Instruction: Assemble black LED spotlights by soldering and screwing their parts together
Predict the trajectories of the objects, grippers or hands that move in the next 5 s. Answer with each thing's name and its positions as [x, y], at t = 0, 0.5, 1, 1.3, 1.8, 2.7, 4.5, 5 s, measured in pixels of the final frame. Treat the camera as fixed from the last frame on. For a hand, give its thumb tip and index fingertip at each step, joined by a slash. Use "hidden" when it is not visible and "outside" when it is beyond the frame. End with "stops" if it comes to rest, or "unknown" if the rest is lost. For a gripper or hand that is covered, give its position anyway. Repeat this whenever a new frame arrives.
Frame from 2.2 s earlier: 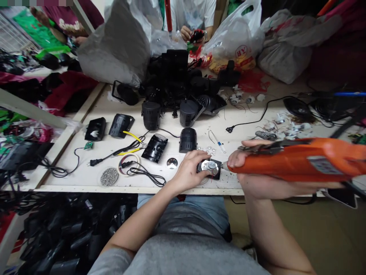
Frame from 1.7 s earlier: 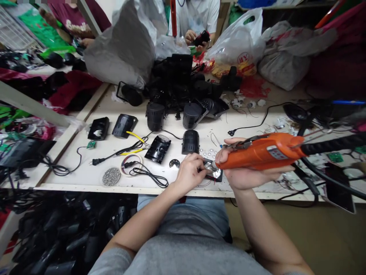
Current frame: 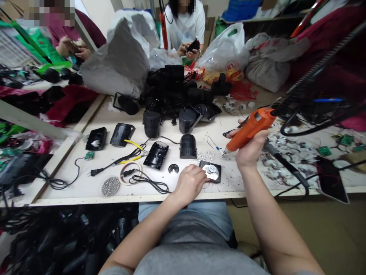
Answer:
orange electric screwdriver: [247, 120] [250, 111] [250, 111] [250, 111] [250, 111] [250, 111] [287, 180] [295, 163]
left hand: [209, 177]/[207, 179] [206, 176]/[206, 178] [177, 156]/[175, 158] [174, 162]/[173, 164] [205, 183]/[204, 184] [208, 186]/[207, 186] [211, 183]/[212, 183] [208, 175]/[206, 175]

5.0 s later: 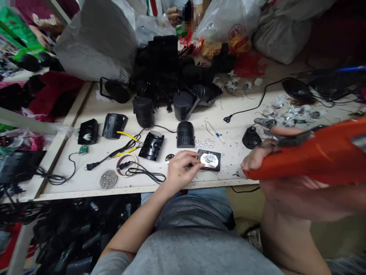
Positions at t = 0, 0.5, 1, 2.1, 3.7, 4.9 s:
orange electric screwdriver: [315, 157] [294, 149] [282, 143] [275, 169] [262, 138] [253, 165]
white LED module with motor and wires: [209, 160] [212, 160] [211, 158] [207, 159] [209, 159] [176, 149]
left hand: [206, 165]/[203, 166] [212, 161]/[206, 166] [213, 162]/[207, 165] [207, 168]/[208, 170] [215, 164]/[211, 153] [174, 150]/[179, 139]

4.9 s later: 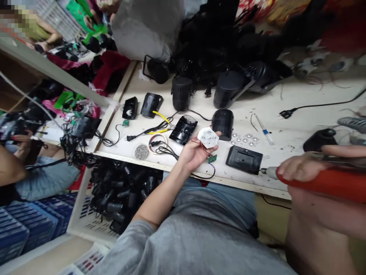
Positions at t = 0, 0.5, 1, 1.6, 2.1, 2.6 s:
orange electric screwdriver: [332, 180] [334, 183] [353, 169] [361, 172] outside [350, 162]
right hand: outside/[332, 153] outside/[334, 158] outside/[312, 140] outside/[310, 144] outside/[318, 143] outside/[291, 140]

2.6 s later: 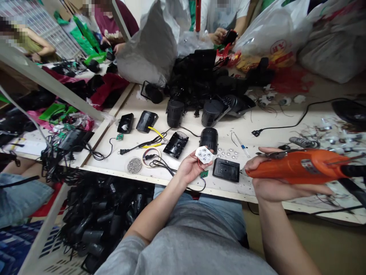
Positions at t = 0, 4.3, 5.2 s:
orange electric screwdriver: [295, 167] hidden [315, 151]
white LED module with motor and wires: [204, 155] [230, 171] [230, 170]
left hand: [201, 156]/[205, 145] [232, 171]/[237, 167] [233, 172]/[234, 164]

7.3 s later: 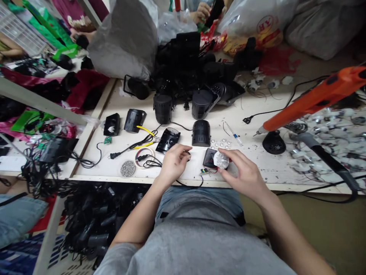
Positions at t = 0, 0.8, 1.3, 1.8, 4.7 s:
orange electric screwdriver: [313, 100] [313, 100] [313, 100] [306, 100] [318, 176]
black perforated disc: [187, 155] [187, 156] [186, 157] [188, 156] [213, 155]
left hand: [189, 155]/[193, 150] [186, 163]/[186, 153] [185, 159]/[184, 154] [188, 154]/[184, 152] [215, 156]/[206, 161]
right hand: [220, 164]/[216, 149] [223, 168]/[217, 149] [246, 162]/[245, 153] [271, 107]/[288, 96] unknown

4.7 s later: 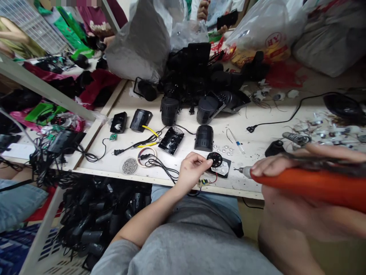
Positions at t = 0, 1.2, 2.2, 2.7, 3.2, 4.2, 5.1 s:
orange electric screwdriver: hidden hidden hidden [269, 147] [247, 147] [288, 116] [232, 127]
white LED module with motor and wires: [221, 168] [221, 168] [220, 165] [218, 167] [218, 167] [210, 160] [186, 139]
black perforated disc: [214, 160] [222, 166] [222, 166] [221, 166] [221, 166] [208, 155] [189, 132]
left hand: [217, 160]/[208, 165] [221, 164]/[215, 168] [220, 167]/[213, 166] [221, 176]/[221, 159] [222, 176]/[221, 161] [215, 165]/[209, 156] [180, 153]/[166, 137]

